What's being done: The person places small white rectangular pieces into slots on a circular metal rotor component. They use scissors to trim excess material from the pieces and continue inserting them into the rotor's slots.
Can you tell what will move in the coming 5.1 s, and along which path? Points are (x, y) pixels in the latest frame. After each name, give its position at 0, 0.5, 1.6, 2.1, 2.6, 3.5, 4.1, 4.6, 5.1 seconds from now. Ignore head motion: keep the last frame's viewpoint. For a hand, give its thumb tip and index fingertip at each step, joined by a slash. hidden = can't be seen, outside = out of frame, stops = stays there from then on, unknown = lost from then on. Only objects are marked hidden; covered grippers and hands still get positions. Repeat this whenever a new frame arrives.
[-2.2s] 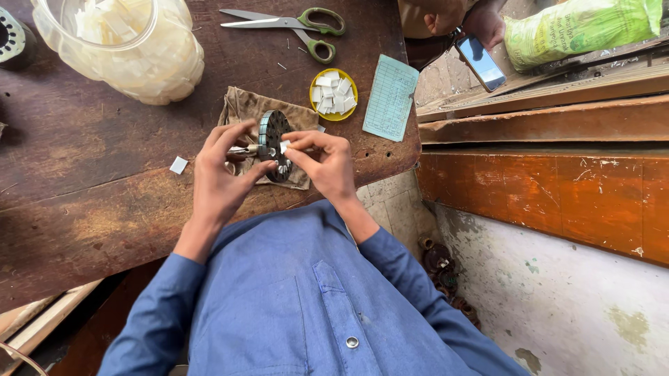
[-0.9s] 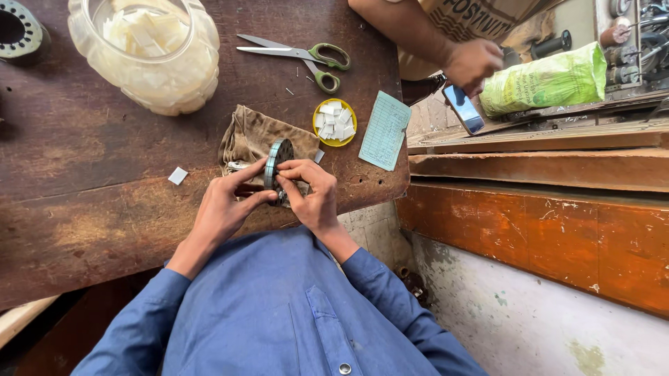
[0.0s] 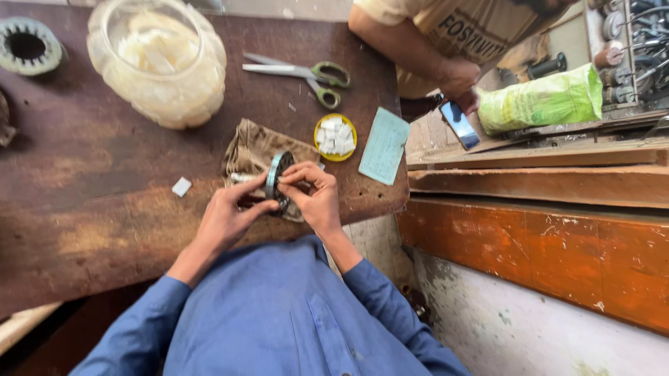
circular slotted metal rotor with shaft: (279, 181) (278, 188) (274, 190) (273, 195) (271, 195) (269, 194) (273, 190) (294, 185) (294, 185)
small white rectangular piece: (321, 166) (321, 166) (321, 166) hidden hidden hidden hidden (326, 175) (328, 183)
left hand: (276, 209)/(269, 172) (274, 214)/(268, 177) (268, 209)/(266, 181) (261, 189)/(267, 187) (264, 188)/(269, 187) (262, 187)/(269, 183) (260, 186)/(268, 183) (184, 247)/(184, 199) (215, 227)/(229, 185)
right hand: (281, 188)/(284, 183) (279, 193)/(281, 188) (282, 190)/(285, 187) (280, 189)/(286, 187) (279, 187)/(287, 188) (282, 188)/(289, 185) (291, 183)/(296, 181) (323, 182)/(329, 165) (327, 193)/(330, 189)

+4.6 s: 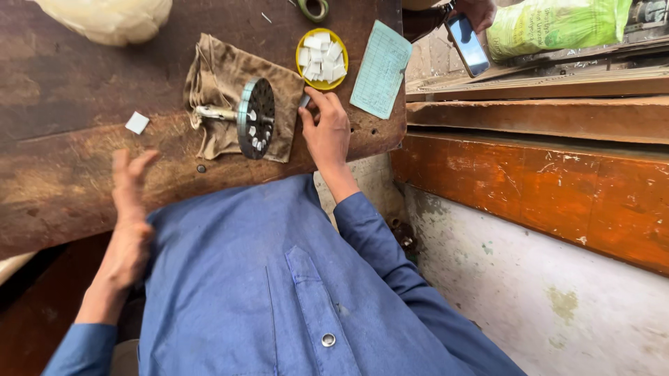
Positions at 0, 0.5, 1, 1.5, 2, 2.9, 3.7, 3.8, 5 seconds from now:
circular slotted metal rotor with shaft: (255, 119) (255, 119) (255, 119) (255, 119) (255, 119) (255, 119) (261, 106) (260, 108) (251, 114)
small white rectangular piece: (304, 101) (307, 111) (304, 114) (296, 153) (285, 148) (285, 145) (269, 96) (265, 98) (249, 113)
left hand: (132, 195)/(128, 135) (154, 174)/(176, 117) (221, 114)/(242, 102) (272, 152)/(270, 155) (276, 152)/(278, 143) (275, 147)/(263, 107) (280, 152)/(249, 53) (277, 151)/(247, 51) (263, 155)/(239, 57)
right hand: (301, 109)/(307, 88) (306, 123)/(310, 118) (304, 122)/(308, 107) (304, 162)/(306, 156) (289, 162)/(289, 161) (290, 154)/(290, 149) (269, 104)/(272, 96) (265, 105)/(269, 97) (252, 118)/(255, 111)

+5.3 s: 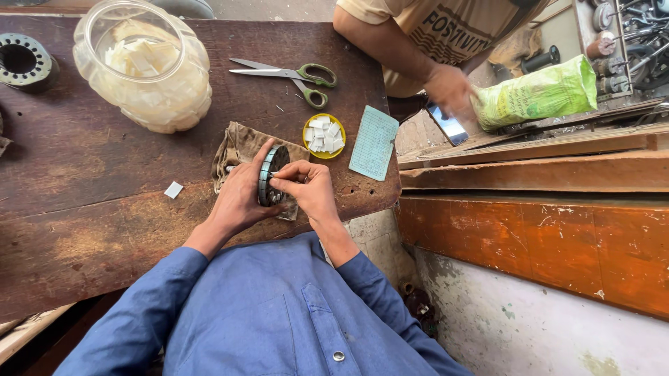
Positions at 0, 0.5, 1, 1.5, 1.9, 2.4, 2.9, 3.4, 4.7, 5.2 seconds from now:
left hand: (281, 210)/(269, 138) (281, 211)/(269, 138) (282, 212)/(269, 140) (278, 212)/(267, 142) (278, 215)/(267, 142) (250, 180)/(256, 173) (255, 172)/(261, 177) stops

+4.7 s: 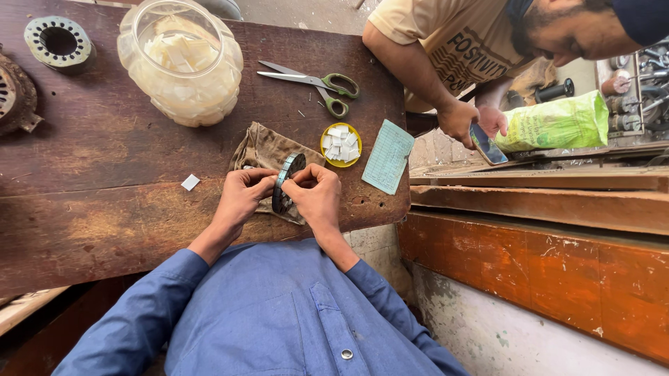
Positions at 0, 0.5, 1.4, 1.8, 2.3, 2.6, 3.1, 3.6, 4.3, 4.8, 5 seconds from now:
right hand: (284, 180)/(293, 182) (297, 175)/(301, 174) (286, 171)/(294, 179) (289, 170)/(296, 180) (287, 172)/(293, 171) (285, 177)/(293, 172) (284, 177)/(296, 173) (290, 177)/(301, 171) (289, 179)/(300, 171) stops

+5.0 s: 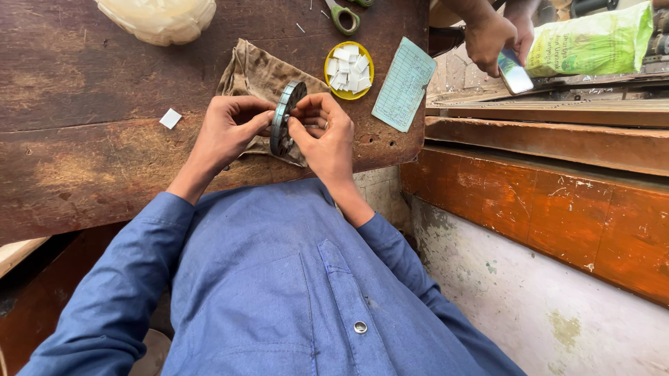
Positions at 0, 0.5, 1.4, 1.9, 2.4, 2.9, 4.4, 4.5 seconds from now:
green-handled scissors: (339, 12) (339, 12) outside outside outside (294, 110) (317, 133) (317, 133)
small white rectangular piece: (287, 118) (284, 120) (275, 110) (239, 89) (233, 60) (283, 49) (291, 60) (292, 60)
left hand: (271, 114)/(278, 108) (268, 114)/(275, 107) (279, 113)/(283, 103) (231, 74)/(229, 74) (229, 57)/(231, 41) (274, 51)/(269, 39) (287, 59)/(280, 52) (287, 61)/(281, 52)
right hand: (290, 117)/(300, 106) (290, 122)/(299, 117) (306, 123)/(311, 121) (357, 12)/outside (360, 22)/outside (298, 180)/(288, 162) (288, 182)/(298, 180) (287, 180)/(299, 179)

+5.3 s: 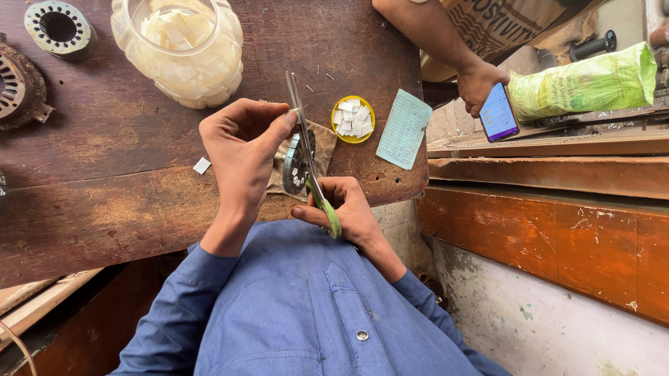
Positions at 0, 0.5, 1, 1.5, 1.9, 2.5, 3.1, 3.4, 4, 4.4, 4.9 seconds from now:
green-handled scissors: (308, 162) (349, 159) (365, 124) stops
small white rectangular piece: (296, 114) (276, 108) (293, 135) (311, 152) (311, 137) (316, 147) (306, 148) (304, 154) hidden hidden hidden
left hand: (291, 114)/(286, 109) (280, 114)/(270, 91) (285, 131)/(286, 130) (305, 155)/(305, 150) (308, 139)/(306, 133) (304, 151)/(304, 139) (300, 170)/(294, 132) stops
right hand: (295, 212)/(311, 211) (340, 189)/(361, 184) (323, 153)/(319, 136) (324, 161)/(316, 156) (316, 147)/(316, 140) (322, 152)/(321, 147) (308, 154)/(310, 148) (308, 161)/(309, 156) (304, 161)/(304, 153) stops

